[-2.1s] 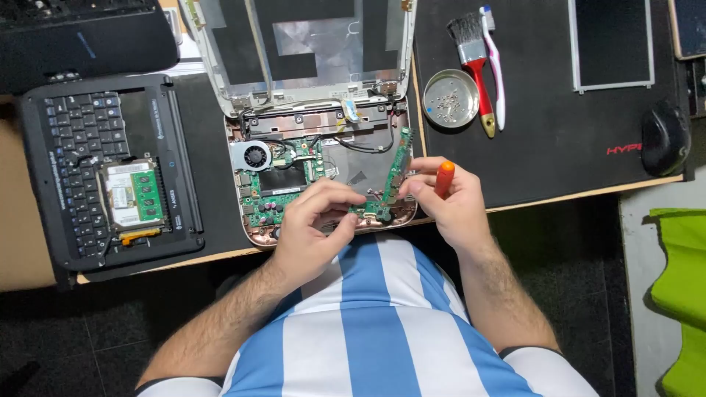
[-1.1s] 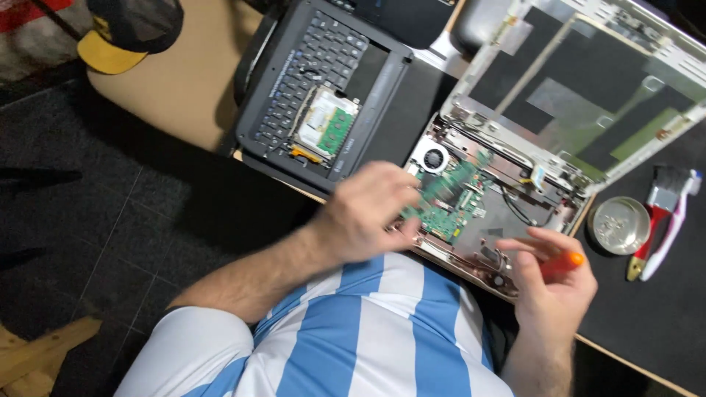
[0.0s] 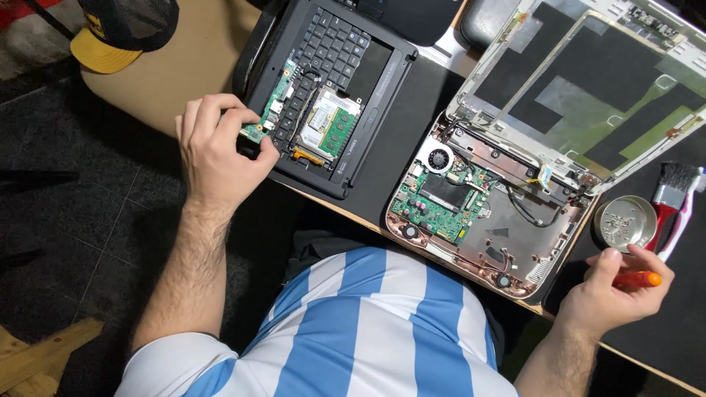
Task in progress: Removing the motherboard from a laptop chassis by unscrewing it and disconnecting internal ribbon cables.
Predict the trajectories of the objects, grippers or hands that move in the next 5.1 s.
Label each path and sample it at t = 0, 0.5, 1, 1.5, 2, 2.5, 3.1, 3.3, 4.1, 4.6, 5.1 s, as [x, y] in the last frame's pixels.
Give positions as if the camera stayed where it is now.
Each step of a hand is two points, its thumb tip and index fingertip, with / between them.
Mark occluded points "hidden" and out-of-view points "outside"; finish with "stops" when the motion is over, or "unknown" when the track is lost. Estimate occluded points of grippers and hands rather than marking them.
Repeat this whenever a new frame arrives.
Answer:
green L-shaped circuit board: [271, 108] [287, 114] [290, 109] stops
orange-handled screwdriver: [633, 280] [627, 278] [623, 275] [621, 275] [622, 275] [627, 266] [632, 291] [613, 291] [610, 284] [609, 291] [503, 250]
left hand: [261, 137]/[254, 124] [273, 141]/[270, 127] [351, 160]/[349, 156] [443, 200]/[422, 204] [429, 200]/[427, 204] [423, 200]/[423, 205] [443, 206]/[412, 214] [438, 194]/[421, 203] [420, 184]/[430, 166] [416, 193]/[429, 191] [413, 192]/[426, 193]
right hand: [616, 251]/[631, 249] [611, 249]/[627, 248] [607, 246]/[623, 245] [607, 246]/[620, 244] [605, 244]/[623, 241] [619, 255]/[606, 243] [636, 281]/[594, 279] [631, 289]/[573, 289] [619, 278]/[574, 285] [615, 289]/[602, 272] [475, 239]/[518, 227]

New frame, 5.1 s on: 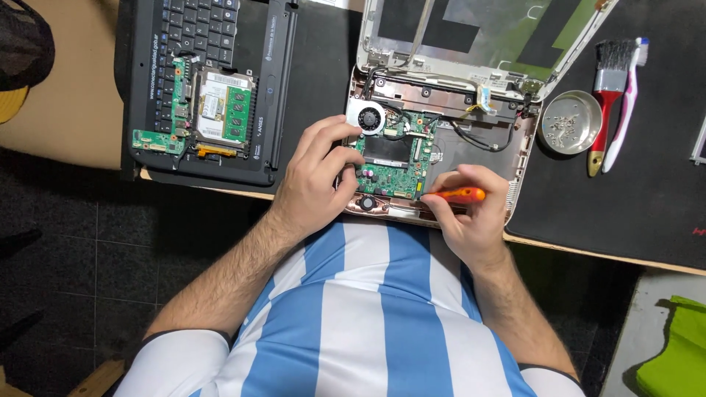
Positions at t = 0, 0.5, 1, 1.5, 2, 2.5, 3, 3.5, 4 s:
orange-handled screwdriver: [453, 195] [460, 169] [436, 136] hidden hidden hidden hidden hidden [444, 159]
left hand: [348, 164]/[360, 162] [364, 163]/[362, 146] [377, 159]/[373, 136] [378, 144]/[382, 137] [380, 148]/[386, 139] [380, 146]/[389, 136] [379, 147]/[388, 135] [378, 147]/[382, 131] [381, 147]/[380, 143]
right hand: [425, 193]/[461, 167] [435, 171]/[479, 147] [425, 142]/[444, 151] [414, 135]/[413, 133] [411, 131]/[410, 130] [410, 130]/[408, 129] [409, 125]/[407, 122] [428, 123]/[429, 122] [429, 150]/[426, 144]

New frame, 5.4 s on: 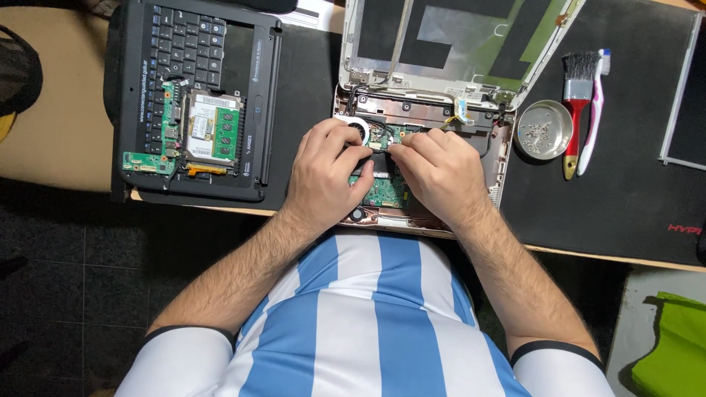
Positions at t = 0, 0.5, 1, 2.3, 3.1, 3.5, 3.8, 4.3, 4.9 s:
orange-handled screwdriver: hidden hidden [417, 121] [435, 117] [420, 124] [422, 131] [419, 143] [414, 148] [408, 153]
left hand: [367, 159]/[366, 153] [366, 160]/[365, 161] [366, 168]/[367, 164] [366, 167]/[365, 166] [367, 152]/[367, 143] [363, 132]/[370, 124] [359, 133]/[365, 132] [362, 136]/[366, 136] [364, 137]/[367, 138]
right hand: [397, 150]/[395, 149] [402, 149]/[389, 137] [405, 126]/[408, 113] [421, 117]/[430, 99] [397, 129]/[418, 112] [394, 133]/[419, 126] [412, 148]/[428, 149] [397, 138]/[397, 138] [398, 136]/[401, 140]

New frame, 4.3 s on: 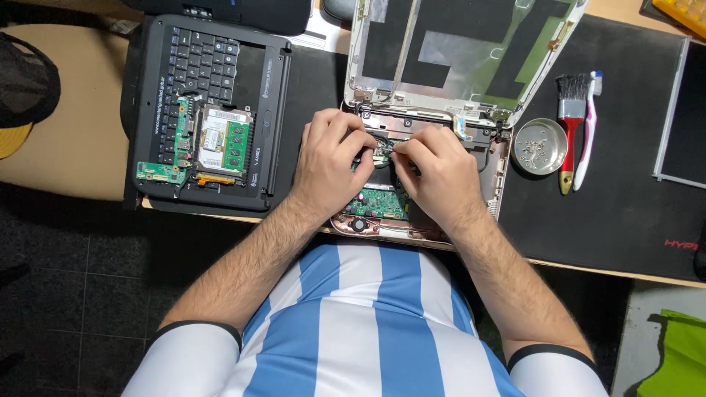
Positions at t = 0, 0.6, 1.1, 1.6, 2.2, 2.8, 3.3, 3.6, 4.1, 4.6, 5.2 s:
orange-handled screwdriver: [415, 161] [409, 166] hidden hidden hidden [466, 176] [456, 179] [448, 176] [457, 168] [467, 159] [449, 168]
black cable with connector: [383, 139] [384, 140] [385, 141] [384, 141] [385, 141] [391, 144] [391, 144] [398, 150] [411, 158] stops
left hand: [365, 148]/[369, 148] [367, 150]/[369, 151] [367, 150]/[370, 151] [366, 149]/[366, 150] [365, 152]/[370, 151] [366, 149]/[367, 150] [380, 156]/[375, 161] [401, 154]/[403, 154] stops
right hand: [399, 151]/[398, 151] [400, 149]/[402, 153] [400, 147]/[407, 153] [402, 147]/[406, 151] [400, 146]/[402, 149] [451, 161]/[453, 158] [441, 168]/[442, 167] [438, 168]/[439, 166] [432, 169]/[427, 165] [448, 157]/[463, 150] [425, 160]/[453, 157]

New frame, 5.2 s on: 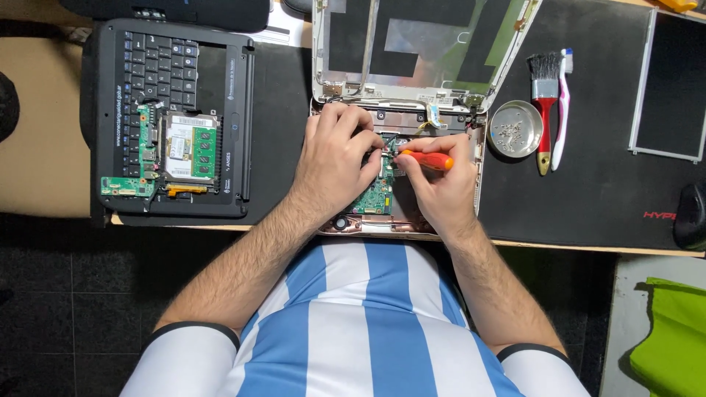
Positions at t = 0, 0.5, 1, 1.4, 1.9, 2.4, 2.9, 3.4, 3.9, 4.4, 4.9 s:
orange-handled screwdriver: [424, 160] [410, 180] [405, 194] [419, 188] [447, 185] [459, 165] [458, 166] [353, 146] [343, 154] hidden hidden
black cable with connector: [386, 153] [387, 153] [388, 150] [396, 137] [402, 136] [398, 133] [398, 133] hidden hidden hidden hidden
left hand: [374, 151]/[373, 149] [374, 151]/[374, 149] [375, 151]/[377, 147] [374, 151]/[381, 141] [371, 144]/[382, 135] [313, 160]/[307, 175] [311, 157]/[311, 152] [335, 189]/[325, 167] [344, 193]/[327, 166] stops
right hand: [399, 153]/[427, 148] [395, 172]/[397, 166] [393, 181]/[397, 182] [405, 173]/[411, 174] [427, 167]/[446, 166] [433, 164]/[469, 145] [434, 157]/[438, 154] [345, 153]/[351, 110] [335, 158]/[331, 141] [326, 156]/[321, 145] [322, 167]/[310, 141]

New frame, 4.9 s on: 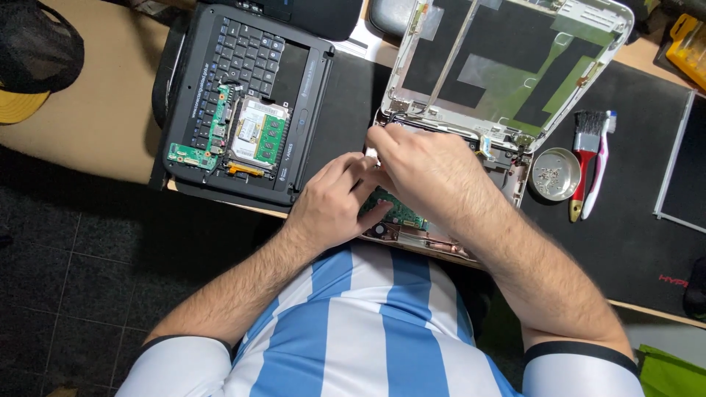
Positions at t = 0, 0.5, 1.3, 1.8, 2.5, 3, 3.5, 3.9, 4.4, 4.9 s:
left hand: [388, 202]/[378, 177] [390, 200]/[382, 174] [389, 201]/[382, 176] [389, 201]/[380, 177] [390, 200]/[380, 175] [396, 208]/[385, 158] stops
right hand: [381, 173]/[377, 147] [385, 162]/[386, 145] [386, 162]/[384, 145] [384, 161]/[380, 144] [388, 176]/[375, 150] [397, 130]/[397, 124] [394, 128]/[393, 124] [374, 118]/[394, 106] [385, 119]/[390, 103] [377, 119]/[374, 104]

